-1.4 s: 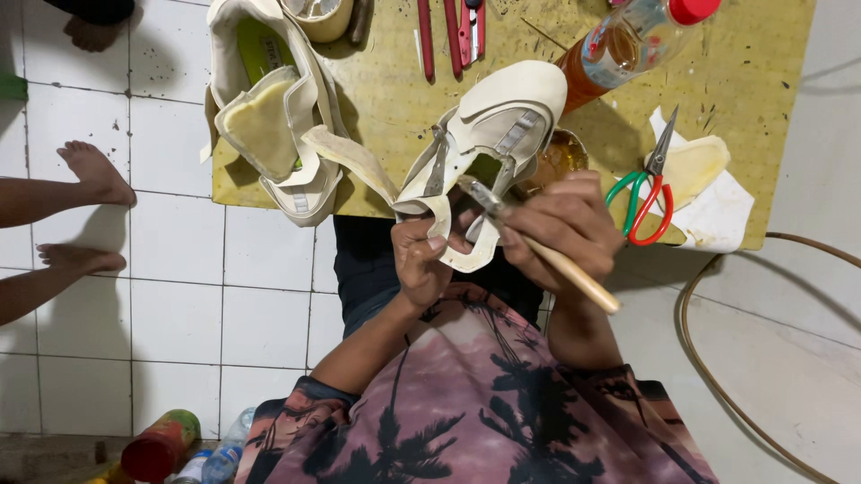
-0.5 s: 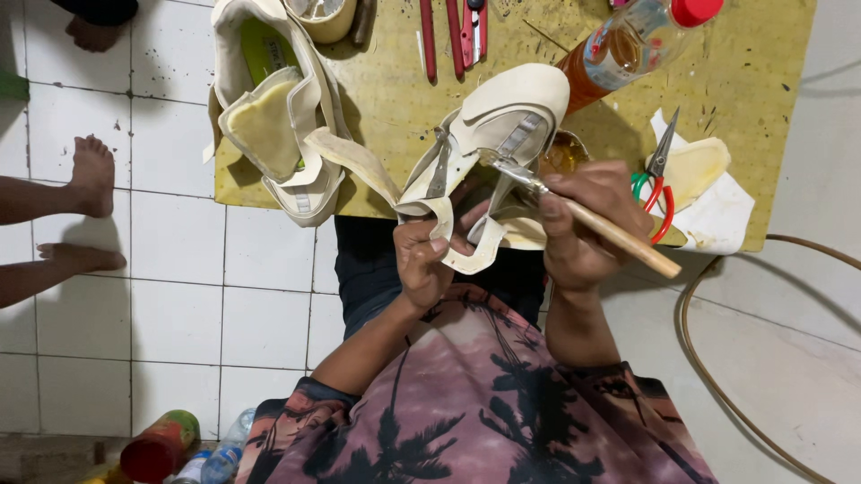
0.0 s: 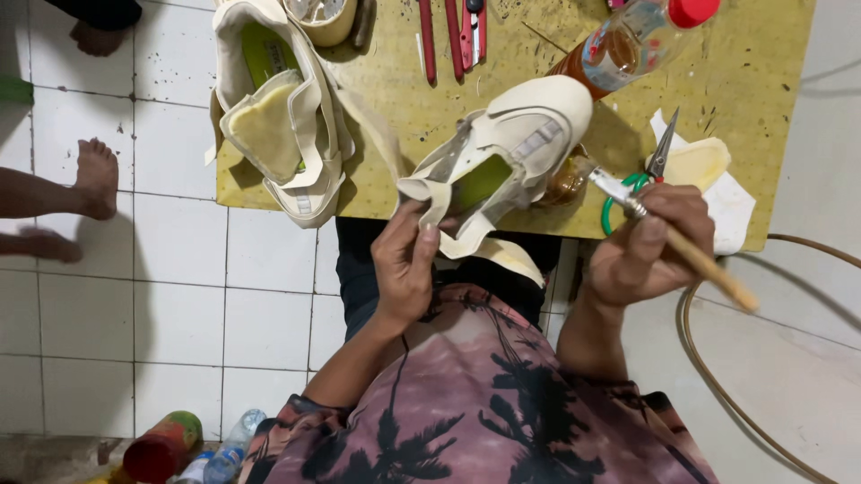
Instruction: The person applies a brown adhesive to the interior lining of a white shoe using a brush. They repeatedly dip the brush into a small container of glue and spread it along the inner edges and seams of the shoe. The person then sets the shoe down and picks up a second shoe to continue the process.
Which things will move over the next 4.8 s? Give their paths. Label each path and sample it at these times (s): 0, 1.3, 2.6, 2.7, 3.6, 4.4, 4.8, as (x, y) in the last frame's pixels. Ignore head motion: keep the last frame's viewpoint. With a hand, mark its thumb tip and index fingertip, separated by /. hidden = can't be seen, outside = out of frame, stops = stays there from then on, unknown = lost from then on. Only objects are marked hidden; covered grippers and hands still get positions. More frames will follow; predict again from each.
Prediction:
wooden-handled glue brush: (666, 234) (665, 217) (539, 209) (539, 220) (544, 240) (541, 209) (547, 223)
white shoe with loose straps: (500, 161) (485, 142) stops
left hand: (433, 235)/(453, 227) (424, 239)/(429, 261) (422, 242)/(434, 261) (421, 242)/(430, 263) (420, 240)/(429, 261) (423, 239)/(434, 260) (425, 245)/(438, 252)
right hand: (657, 225)/(654, 218) (688, 225)/(666, 215) (504, 215)/(511, 203) (503, 228)/(507, 217) (502, 245)/(507, 234) (505, 214)/(512, 201) (508, 235)/(514, 228)

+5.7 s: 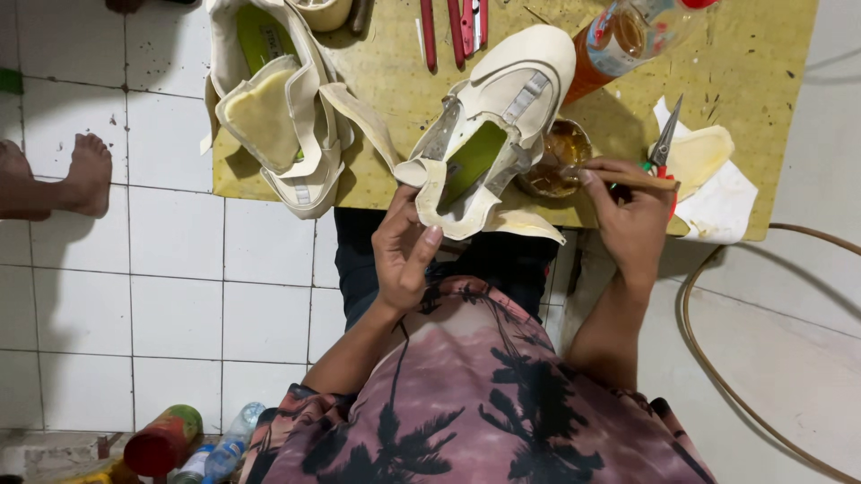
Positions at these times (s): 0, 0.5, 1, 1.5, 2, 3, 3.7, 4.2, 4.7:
wooden-handled glue brush: (613, 176) (676, 187) (659, 193) (556, 192) (548, 188) (574, 190) (584, 193) (576, 201) (577, 231)
right hand: (586, 180)/(591, 173) (663, 176)/(656, 184) (649, 204)/(633, 203) (509, 212)/(509, 204) (498, 206)/(501, 201) (520, 212)/(526, 213) (529, 212)/(537, 216) (524, 219)/(528, 219) (517, 235)/(520, 227)

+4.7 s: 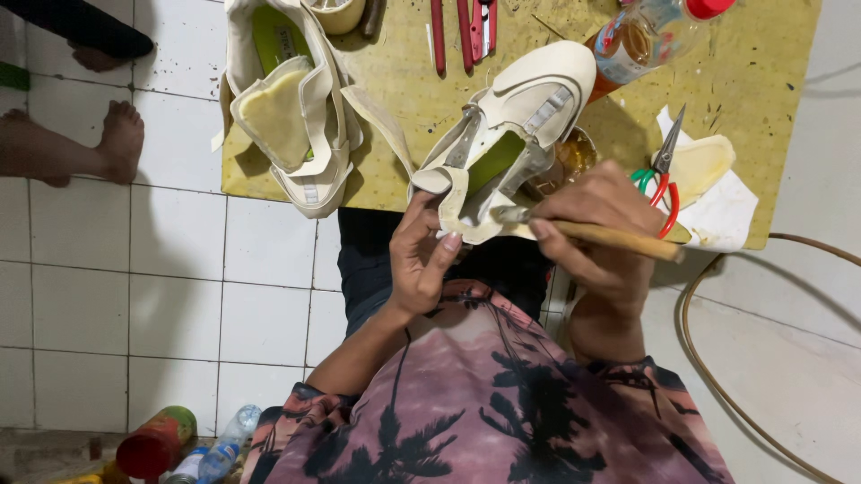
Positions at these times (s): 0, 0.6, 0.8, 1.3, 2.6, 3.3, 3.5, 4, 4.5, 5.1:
wooden-handled glue brush: (587, 233) (740, 218) (640, 178) (680, 200) (624, 239) (635, 256) (618, 268) (642, 234) (640, 221) (622, 258)
white shoe with loose straps: (506, 136) (507, 142) (510, 141) (513, 146) (519, 163) stops
left hand: (454, 241)/(458, 248) (472, 249)/(473, 249) (484, 251)/(471, 258) (484, 257)/(468, 263) (484, 272)/(471, 273) (486, 273)/(473, 275) (486, 274)/(471, 276) (486, 275)/(463, 285) (485, 280)/(466, 282) (487, 272)/(471, 275)
right hand: (527, 235)/(530, 228) (721, 199)/(718, 210) (611, 175)/(616, 174) (653, 194)/(649, 200) (565, 239)/(569, 237) (575, 250)/(578, 247) (559, 269)/(562, 271) (587, 234)/(588, 238) (583, 223)/(584, 224) (564, 267)/(569, 264)

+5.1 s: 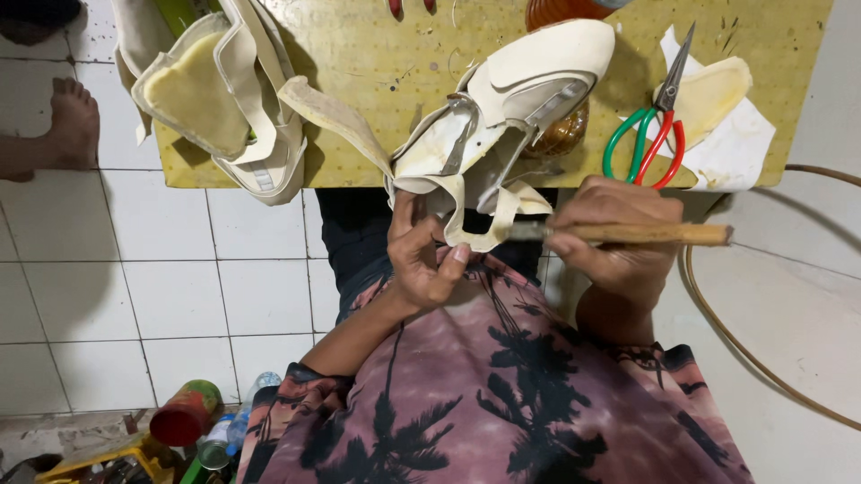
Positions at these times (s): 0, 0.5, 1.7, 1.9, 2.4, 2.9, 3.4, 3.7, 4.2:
wooden-handled glue brush: (613, 233) (566, 230) (568, 189) (574, 187) (561, 186) (563, 221) (586, 234) (588, 249) (593, 231)
white shoe with loose straps: (495, 124) (488, 113) (481, 111) (481, 111) (482, 114) (484, 107) (483, 107) (485, 106) (488, 113)
left hand: (464, 254)/(448, 255) (452, 251)/(439, 253) (440, 250)/(433, 250) (441, 252)/(434, 253) (442, 253)/(437, 252) (445, 250)/(438, 248) (446, 249)/(439, 249) (448, 248)/(439, 251) (454, 252)/(442, 253)
right hand: (546, 248)/(553, 240) (515, 247)/(518, 230) (525, 200)/(530, 183) (542, 193)/(540, 178) (529, 187)/(523, 182) (513, 234)/(519, 227) (525, 242)/(530, 243) (525, 256)/(529, 248) (533, 228)/(537, 227)

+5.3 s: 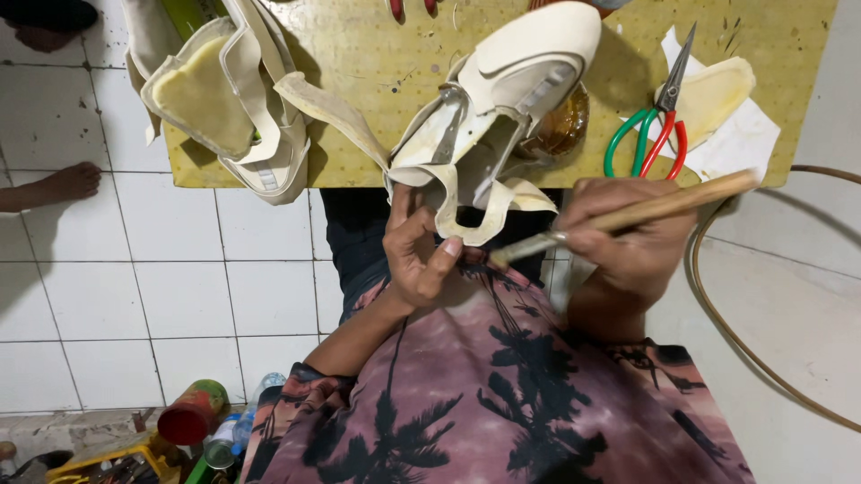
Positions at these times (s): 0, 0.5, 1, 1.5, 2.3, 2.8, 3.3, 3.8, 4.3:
wooden-handled glue brush: (624, 218) (762, 222) outside outside (747, 311) (508, 240) (494, 202) (542, 142) (598, 188)
white shoe with loose straps: (492, 114) (464, 130) (754, 190) (777, 137) (732, 109) stops
white shoe with yellow foam tongue: (221, 86) (221, 86) (221, 86) (221, 86) (221, 86) (213, 90) (344, 121) (373, 131) (377, 120)
left hand: (458, 250)/(446, 249) (446, 231)/(433, 240) (774, 171)/(707, 208) outside/(858, 94) (540, 185)/(536, 153) (256, 167)/(245, 148) (335, 155)/(328, 163) (375, 176)/(368, 190) (350, 176)/(358, 190)
right hand: (571, 244)/(568, 237) (771, 229)/(759, 206) outside outside (701, 313)/(729, 329) (464, 262)/(484, 254) (421, 237)/(477, 207) (456, 157)/(529, 149) (596, 236)/(590, 168)

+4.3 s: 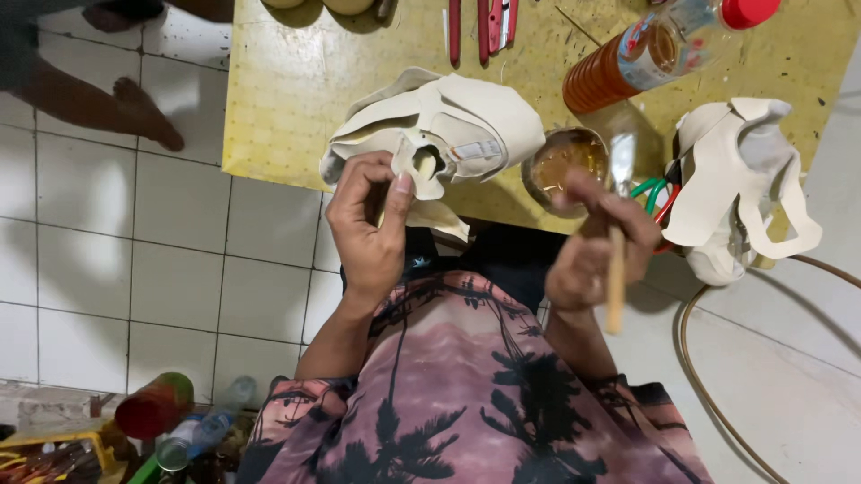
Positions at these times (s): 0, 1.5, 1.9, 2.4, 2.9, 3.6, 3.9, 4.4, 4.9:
wooden-handled glue brush: (618, 229) (659, 245) (594, 264) (543, 238) (545, 245) (552, 255) (547, 243) (551, 245) (609, 264)
white shoe with yellow foam tongue: (433, 137) (482, 136) (489, 134) (488, 138) (486, 139) (488, 139) (490, 137) (494, 135) (499, 125)
left hand: (403, 180)/(404, 195) (449, 182)/(448, 201) (464, 185)/(461, 205) (464, 191)/(462, 206) (464, 192)/(463, 205) (468, 193)/(464, 205) (468, 193)/(464, 205) (474, 189)/(470, 204) (479, 170)/(473, 189)
right hand: (612, 269)/(610, 211) (669, 237)/(650, 240) (566, 263)/(587, 256) (515, 227)/(529, 223) (521, 231)/(533, 229) (529, 238)/(536, 239) (525, 225)/(534, 229) (533, 222)/(537, 225) (586, 253)/(594, 249)

